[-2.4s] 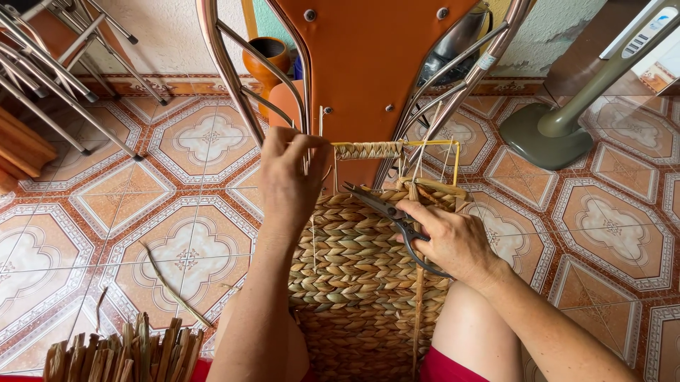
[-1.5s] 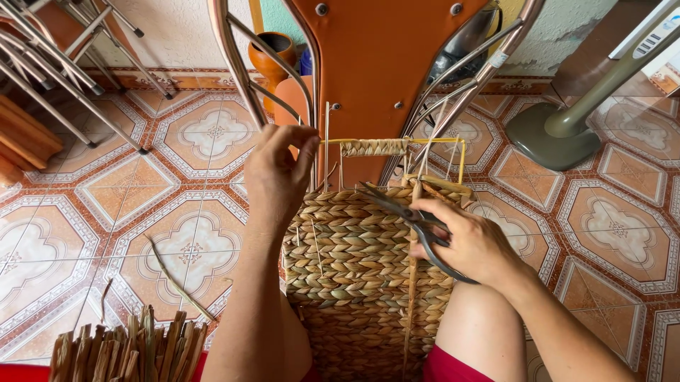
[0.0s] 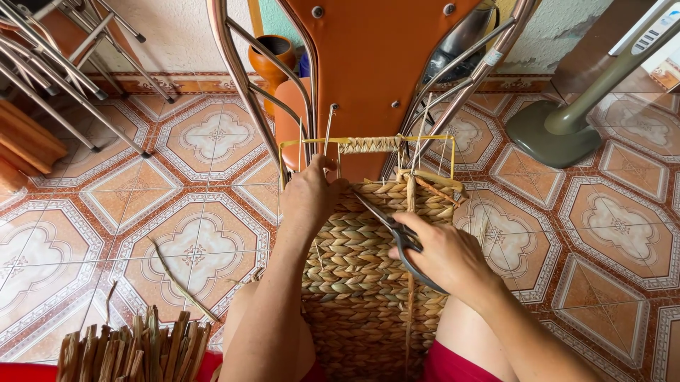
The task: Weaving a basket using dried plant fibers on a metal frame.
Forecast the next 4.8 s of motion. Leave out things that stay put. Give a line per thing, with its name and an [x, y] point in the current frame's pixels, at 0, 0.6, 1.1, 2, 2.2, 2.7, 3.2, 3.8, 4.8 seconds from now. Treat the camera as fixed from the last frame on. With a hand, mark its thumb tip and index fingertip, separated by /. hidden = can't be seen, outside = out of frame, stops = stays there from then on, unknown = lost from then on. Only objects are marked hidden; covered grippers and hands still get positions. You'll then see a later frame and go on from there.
dark metal scissors: [397, 231] [401, 234] [381, 225] [429, 230] [433, 230] [444, 243] [458, 224] [413, 232] [418, 227]
left hand: [343, 184]/[329, 169] [337, 172]/[336, 173] [336, 178]/[335, 173] [372, 185]/[383, 181] [364, 186]/[374, 174] [374, 181]/[375, 177] [374, 187]/[373, 174] [301, 183]/[304, 181] [293, 187]/[305, 192]
right hand: [390, 253]/[397, 222] [394, 256]/[399, 221] [392, 236]/[387, 206] [436, 243]/[426, 207] [427, 242]/[422, 213] [441, 245]/[429, 232] [448, 240]/[435, 219] [402, 255]/[413, 220] [410, 248]/[421, 214]

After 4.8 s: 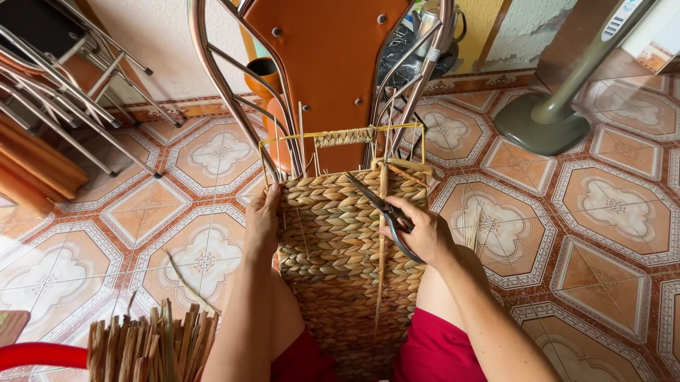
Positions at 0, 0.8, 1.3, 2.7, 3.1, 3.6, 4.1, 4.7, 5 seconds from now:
woven basket on yellow metal frame: [348, 249] [349, 241] [355, 223] [342, 230] [330, 235] [337, 242] [342, 241] stops
dark metal scissors: [387, 211] [495, 184] hidden hidden hidden hidden hidden hidden hidden
left hand: [275, 184]/[286, 189] [263, 192]/[279, 193] [304, 221]/[288, 217] [279, 157]/[278, 161] [273, 154]/[272, 155] [282, 193]/[275, 193] stops
right hand: [381, 230]/[389, 200] [478, 182]/[483, 177] [417, 251]/[415, 231] [458, 162]/[455, 166] [289, 171]/[288, 171] [290, 161]/[290, 166] [287, 159]/[290, 167] [283, 164]/[291, 173] [286, 167]/[295, 173]

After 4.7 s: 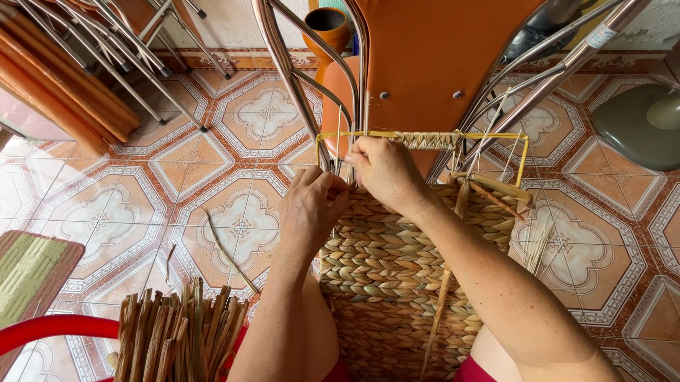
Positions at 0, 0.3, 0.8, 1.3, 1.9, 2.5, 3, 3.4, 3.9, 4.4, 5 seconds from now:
left hand: [345, 197]/[340, 189] [342, 194]/[337, 188] [343, 194]/[336, 189] [342, 193]/[338, 189] [340, 179]/[337, 176] [346, 172]/[330, 176] [346, 169]/[336, 175] [344, 170]/[336, 174] [344, 175]/[329, 178] [344, 172]/[337, 181] [342, 170]/[336, 178]
right hand: [349, 154]/[357, 165] [352, 156]/[360, 165] [350, 154]/[357, 166] [351, 155]/[356, 165] [350, 160]/[354, 168] [353, 161]/[355, 163] [354, 160]/[356, 163] [356, 167]/[354, 169] [357, 163]/[354, 167] [355, 169]/[354, 171] [359, 174]/[360, 179]

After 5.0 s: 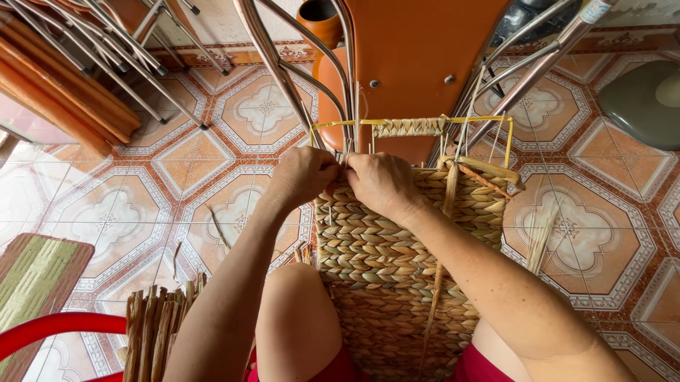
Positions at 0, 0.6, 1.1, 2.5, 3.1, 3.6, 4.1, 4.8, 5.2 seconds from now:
long dried fiber strand: [439, 265] [439, 265] [439, 265] [439, 265] [597, 237] [660, 235] [594, 230] [544, 247] [511, 214]
left hand: [336, 165]/[331, 173] [335, 165]/[333, 178] [340, 170]/[341, 169] [462, 145]/[457, 139] [463, 168]/[444, 167] [462, 160]/[458, 159] [468, 158]/[466, 151] [477, 154]/[474, 158] [469, 162]/[465, 145]
right hand: [353, 168]/[354, 173] [351, 164]/[349, 166] [357, 153]/[358, 147] [447, 209]/[482, 179] [521, 161]/[513, 155] [497, 169]/[487, 160] [476, 171]/[474, 169] [491, 183]/[502, 165] [506, 176]/[513, 170]

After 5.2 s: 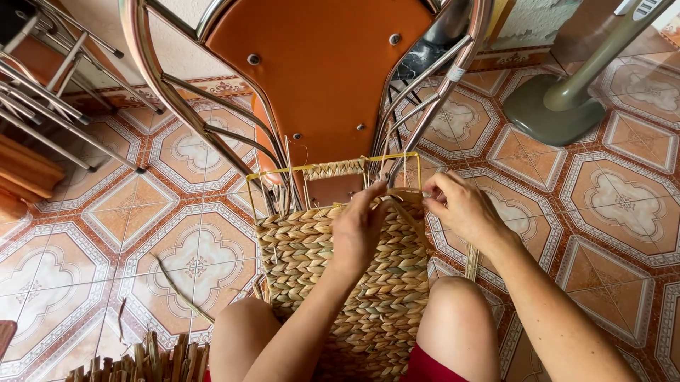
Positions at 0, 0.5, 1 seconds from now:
long dried fiber strand: [427, 242] [454, 253] [457, 254]
left hand: [386, 197]/[381, 181] [390, 175]/[391, 173] [396, 180]/[389, 180]
right hand: [426, 200]/[431, 193] [420, 219]/[420, 218] [421, 186]/[418, 177]

